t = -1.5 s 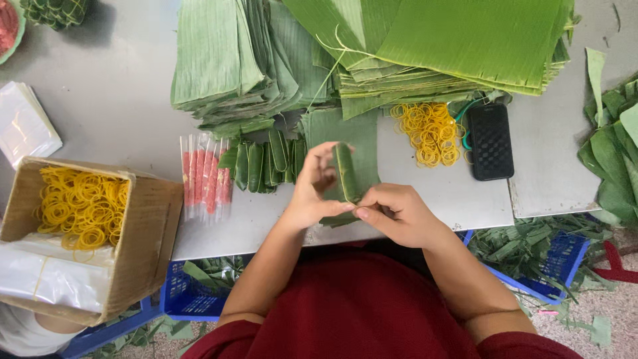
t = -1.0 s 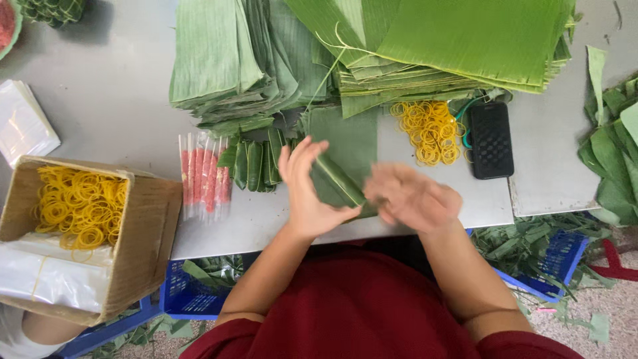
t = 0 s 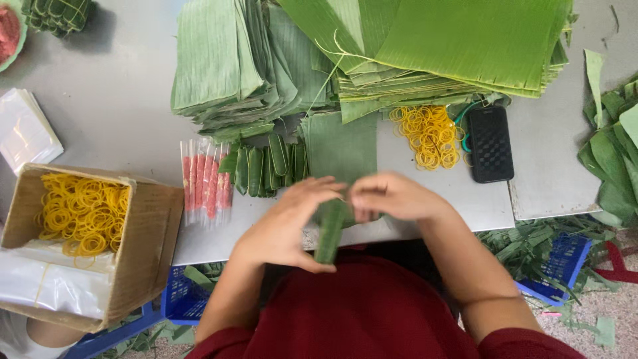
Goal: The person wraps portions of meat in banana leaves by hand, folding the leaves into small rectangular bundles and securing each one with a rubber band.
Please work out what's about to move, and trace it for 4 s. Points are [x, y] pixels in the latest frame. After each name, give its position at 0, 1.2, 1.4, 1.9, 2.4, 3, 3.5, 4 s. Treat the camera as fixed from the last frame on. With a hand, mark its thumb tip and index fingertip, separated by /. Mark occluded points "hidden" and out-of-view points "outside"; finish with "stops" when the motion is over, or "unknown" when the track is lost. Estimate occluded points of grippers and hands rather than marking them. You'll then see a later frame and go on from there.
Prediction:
large light green banana leaf sheet: [474, 40] [400, 95] [394, 99] [463, 20] [443, 41] stops
torn light green banana leaf strip: hidden hidden hidden [288, 129] [374, 155] [375, 180] [366, 224] [347, 223]
left hand: [331, 266]/[338, 189] [339, 110]/[348, 97] [337, 118]/[344, 112] [311, 142]/[311, 115] [350, 183]/[353, 180] [363, 197]/[346, 164] [367, 209]/[386, 211] [346, 194]/[365, 193]
right hand: [359, 198]/[354, 205] [457, 112]/[457, 91] [444, 119]/[440, 101] [498, 54]/[482, 46] [366, 170]/[361, 158] [380, 179]/[365, 170] [371, 231]/[358, 183] [355, 266]/[338, 228]

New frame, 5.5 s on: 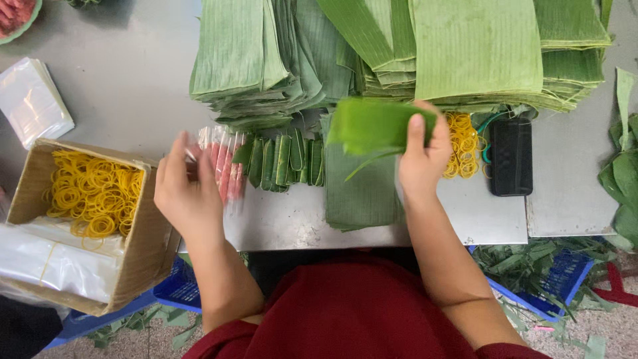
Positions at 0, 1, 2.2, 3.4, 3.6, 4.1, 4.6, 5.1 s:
torn light green banana leaf strip: [381, 127] [366, 173] [367, 159] [359, 157] [358, 166] [361, 190] hidden hidden
plastic-wrapped pink meat stick: [194, 160] [360, 197] hidden hidden hidden hidden hidden hidden
dark green banana leaf wrapper: [363, 182] [363, 182] [363, 182] [363, 182] [395, 197] [396, 178] stops
left hand: [210, 158]/[194, 144] [341, 195]/[333, 197] [355, 187]/[356, 176] [354, 210]/[358, 199] [351, 233]/[360, 217] [353, 231]/[353, 219] [362, 181]/[355, 175] [358, 184]/[356, 175]
right hand: [415, 122]/[416, 109] [380, 194]/[393, 205] [370, 189]/[368, 178] [372, 170]/[367, 153] [370, 181]/[365, 165] [371, 216]/[367, 189] [373, 195]/[375, 177] [366, 187]/[371, 173]

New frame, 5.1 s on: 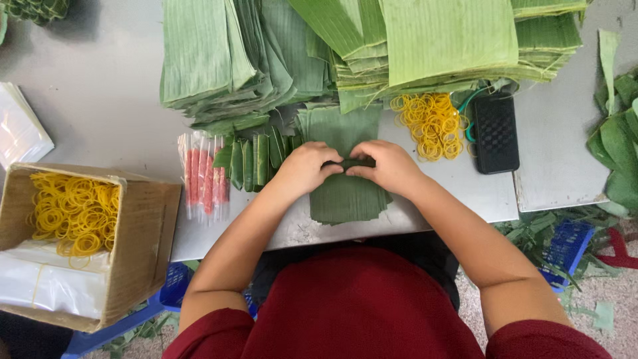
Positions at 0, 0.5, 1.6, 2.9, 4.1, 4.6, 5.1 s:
dark green banana leaf wrapper: [351, 163] [346, 146] [341, 181] [323, 156] [375, 227] [372, 198] [402, 220]
left hand: [340, 171]/[338, 162] [339, 154]/[337, 146] [357, 188]/[348, 164] [328, 133]/[327, 127] [365, 229]/[375, 190] [365, 227]/[362, 177] [387, 239]/[389, 183]
right hand: [349, 173]/[353, 158] [351, 156]/[351, 142] [373, 173]/[368, 161] [436, 234]/[430, 209] [367, 234]/[362, 214] [377, 213]/[377, 187] [394, 192]/[389, 187]

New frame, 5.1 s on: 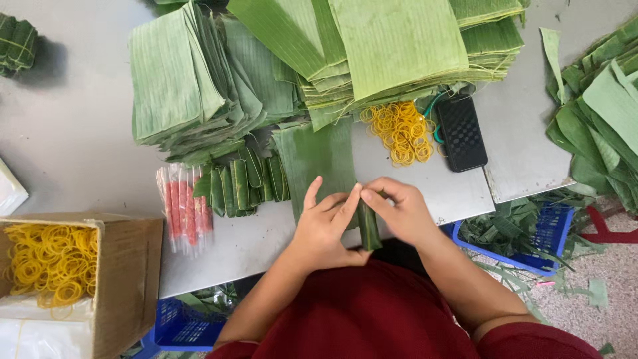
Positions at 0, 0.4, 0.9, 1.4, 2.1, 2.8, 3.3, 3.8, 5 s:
dark green banana leaf wrapper: [368, 221] [360, 217] [341, 208] [321, 189] [354, 127] [333, 187] [336, 204] [345, 211] [342, 210]
yellow rubber band: hidden [435, 148] [353, 187] hidden hidden hidden hidden hidden hidden
left hand: [365, 242]/[357, 188] [370, 240]/[349, 189] [343, 243]/[339, 181] [334, 212]/[327, 193] [345, 135]/[355, 116] [324, 194]/[320, 154] [339, 247]/[327, 168] [330, 210]/[347, 188] [354, 228]/[327, 189]
right hand: [366, 195]/[362, 191] [439, 151]/[442, 146] [368, 195]/[366, 195] [354, 176]/[347, 186] [418, 132]/[426, 134] [346, 222]/[342, 175] [348, 234]/[338, 184] [336, 212]/[327, 201] [339, 179]/[331, 183]

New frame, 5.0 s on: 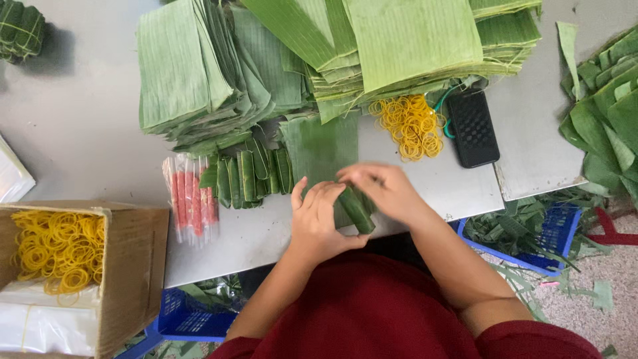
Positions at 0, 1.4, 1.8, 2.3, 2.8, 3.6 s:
large light green banana leaf sheet: [415, 35] [415, 35] [415, 35] [415, 35] [415, 35] [328, 137]
dark green banana leaf wrapper: [356, 208] [329, 193] [335, 229] [345, 221] [248, 188] hidden
yellow rubber band: hidden hidden [368, 187] [340, 223] hidden hidden
left hand: [367, 227]/[342, 186] [313, 210]/[322, 167] [360, 237]/[325, 210] [356, 259]/[339, 186] [268, 208]/[241, 166] [319, 156]/[325, 143]
right hand: [353, 177]/[345, 180] [336, 241]/[336, 226] [359, 205]/[352, 172] [358, 215]/[340, 190] [380, 105]/[371, 105] [347, 200]/[342, 196]

